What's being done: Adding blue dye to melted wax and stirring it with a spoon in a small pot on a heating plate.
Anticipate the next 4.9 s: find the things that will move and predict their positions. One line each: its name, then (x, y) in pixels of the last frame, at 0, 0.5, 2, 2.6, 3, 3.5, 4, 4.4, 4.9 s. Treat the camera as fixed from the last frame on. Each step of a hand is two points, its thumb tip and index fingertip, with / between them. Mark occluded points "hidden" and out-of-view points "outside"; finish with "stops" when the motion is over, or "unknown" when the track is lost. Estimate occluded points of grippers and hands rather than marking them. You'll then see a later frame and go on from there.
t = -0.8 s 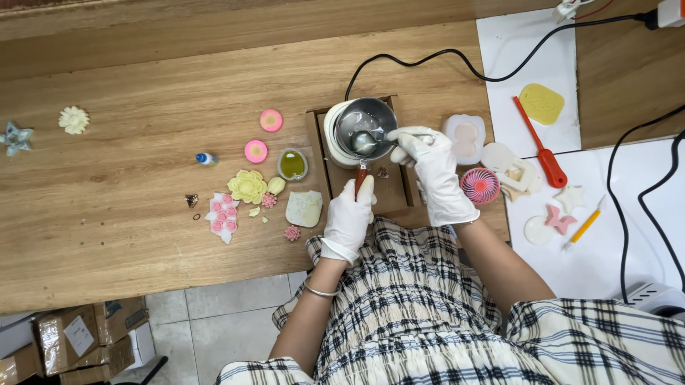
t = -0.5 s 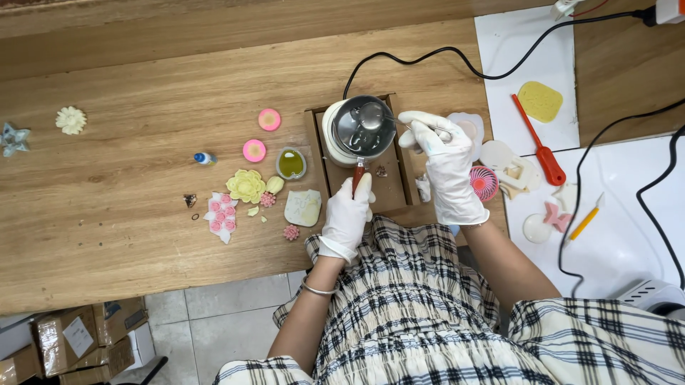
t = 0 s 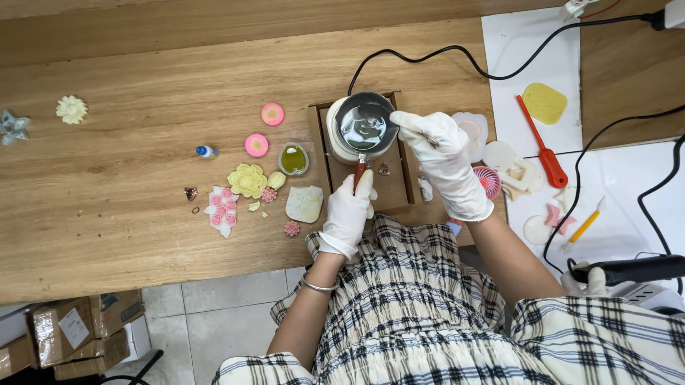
metal spoon: (382, 115) (380, 116) (375, 120) (371, 116) (379, 128) (368, 121) (360, 131) (359, 136) (366, 135)
right hand: (402, 131)/(399, 116) (395, 124)/(387, 117) (404, 132)/(386, 114) (395, 135)/(378, 114) (398, 129)/(387, 113) (378, 117)/(377, 111) (367, 133)/(367, 130) (366, 149)/(365, 141) (384, 144)/(376, 134)

